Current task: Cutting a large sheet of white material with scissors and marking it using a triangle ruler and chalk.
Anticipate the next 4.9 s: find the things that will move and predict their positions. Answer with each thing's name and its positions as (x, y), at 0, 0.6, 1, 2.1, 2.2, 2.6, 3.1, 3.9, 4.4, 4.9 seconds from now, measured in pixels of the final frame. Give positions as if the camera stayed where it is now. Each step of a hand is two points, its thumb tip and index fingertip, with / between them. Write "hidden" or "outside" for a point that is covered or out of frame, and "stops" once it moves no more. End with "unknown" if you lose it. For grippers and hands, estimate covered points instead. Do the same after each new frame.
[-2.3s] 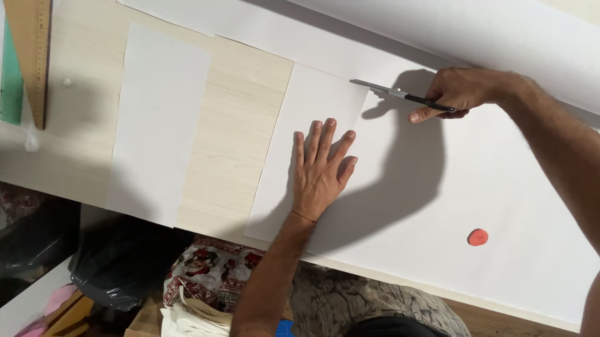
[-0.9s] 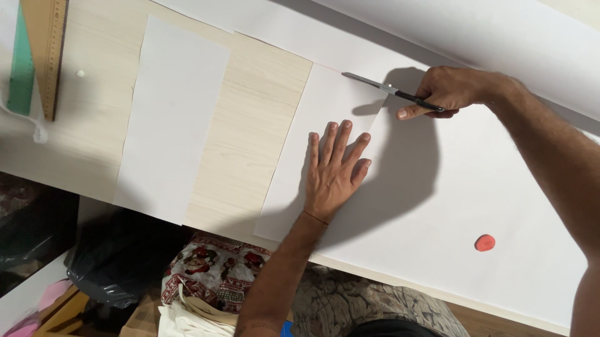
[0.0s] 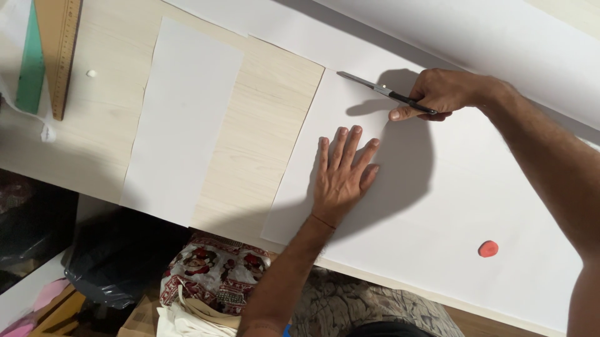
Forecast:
black-handled metal scissors: (383, 90) (372, 85) (358, 79) (375, 224) (352, 208) (299, 176) (289, 166) stops
rectangular piece of white material: (327, 162) (327, 162) (327, 162) (276, 172) (261, 168) (196, 144) (188, 134) stops
wooden triangle ruler: (59, 28) (59, 28) (59, 28) (59, 28) (59, 28) (59, 28) outside (275, 226) (352, 244) (364, 256)
left hand: (377, 165)/(378, 139) (378, 168)/(378, 140) (378, 166)/(376, 141) (287, 216)/(274, 181) (274, 210)/(259, 174) (191, 174)/(176, 136) (90, 43)/(48, 29) (257, 285)/(226, 268) (339, 297)/(315, 284) (331, 301)/(314, 294)
right hand: (388, 120)/(437, 117) (379, 116)/(423, 116) (364, 110)/(412, 108) (366, 247)/(361, 248) (341, 231)/(340, 232) (280, 201)/(298, 201) (272, 256)/(294, 242) (333, 325)/(339, 299) (413, 334)/(413, 321) outside/(367, 313)

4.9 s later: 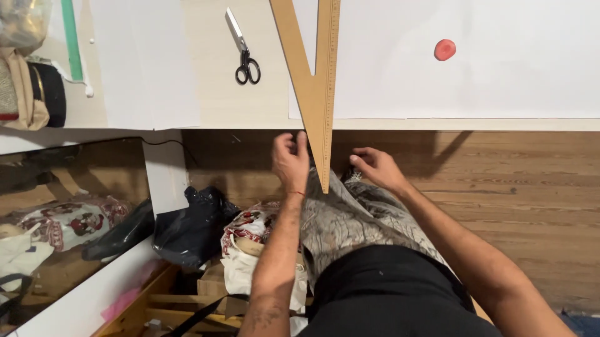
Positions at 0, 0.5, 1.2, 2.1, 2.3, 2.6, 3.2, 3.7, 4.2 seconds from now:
wooden triangle ruler: (314, 82) (310, 81) (300, 70) (300, 65) (301, 65) (299, 56) (304, 49) (304, 48) (306, 55)
left hand: (304, 134)/(291, 137) (301, 84)/(289, 53) (291, 68)/(282, 46) (295, 69)/(283, 44) (296, 68)/(283, 44) (295, 64)/(283, 37) (298, 63)/(287, 38) stops
right hand: (352, 159)/(353, 151) (304, 151)/(307, 156) (297, 134)/(300, 144) (297, 133)/(300, 144) (298, 132)/(303, 146) (308, 137)/(322, 144) (342, 78)/(349, 50) (338, 62)/(345, 42) (336, 82)/(351, 49)

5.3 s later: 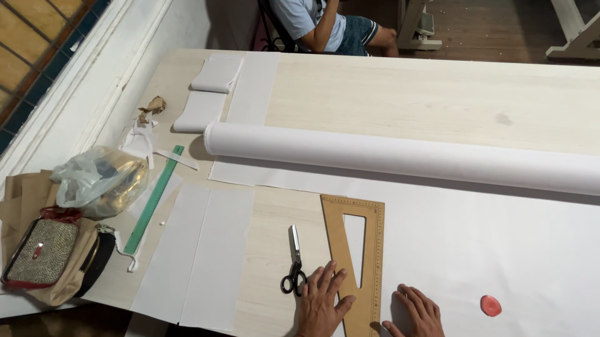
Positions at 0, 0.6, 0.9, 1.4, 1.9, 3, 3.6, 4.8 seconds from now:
wooden triangle ruler: (356, 293) (360, 294) (360, 293) (360, 285) (359, 284) (367, 281) stops
left hand: (353, 298)/(344, 269) (355, 298)/(345, 270) (354, 296)/(345, 269) (354, 276)/(336, 250) (354, 238)/(330, 216) (358, 234)/(336, 214) (359, 231)/(336, 213) (355, 231)/(334, 214)
right hand: (384, 322)/(397, 291) (385, 325)/(398, 293) (384, 327)/(397, 292) (370, 326)/(380, 289) (364, 334)/(370, 295) (372, 335)/(377, 294) (375, 332)/(379, 293) outside/(376, 297)

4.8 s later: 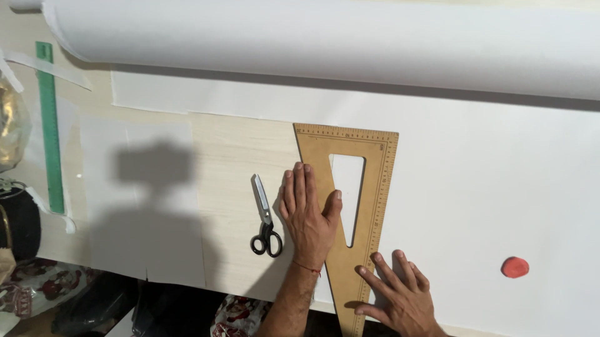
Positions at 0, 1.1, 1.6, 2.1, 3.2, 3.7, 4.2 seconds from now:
right hand: (353, 311)/(361, 267) (352, 311)/(361, 267) (371, 289)/(387, 255) (371, 297)/(367, 270) (361, 304)/(362, 272) (362, 304)/(363, 269) (362, 301)/(365, 268)

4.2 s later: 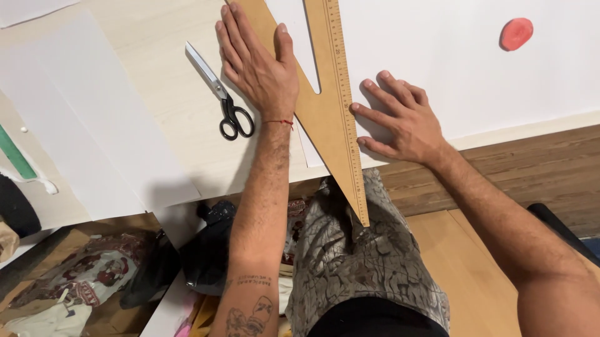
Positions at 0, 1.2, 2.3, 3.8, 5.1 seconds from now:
wooden triangle ruler: (320, 99) (317, 87) (322, 84) (337, 69) (339, 64)
left hand: (282, 25)/(233, 7) (276, 10)/outside (306, 6)/outside outside outside
right hand: (361, 143)/(352, 105) (358, 143)/(353, 99) (356, 135)/(361, 90) (358, 139)/(363, 87) (387, 131)/(395, 77)

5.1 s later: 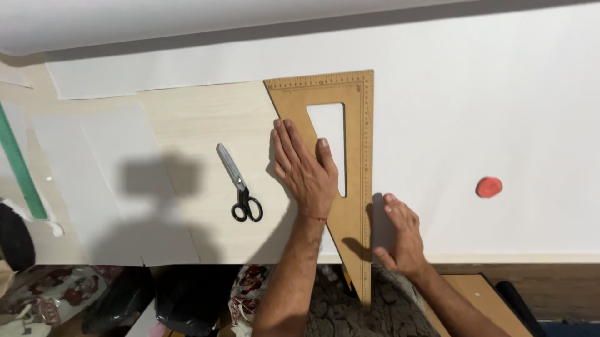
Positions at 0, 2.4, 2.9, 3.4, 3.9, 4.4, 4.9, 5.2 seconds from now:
right hand: (375, 251)/(388, 206) (355, 291)/(354, 299) (356, 285)/(357, 295) (357, 287)/(356, 299) (358, 279)/(350, 299) (359, 277)/(351, 293) (478, 193)/(494, 176) (476, 189)/(487, 165)

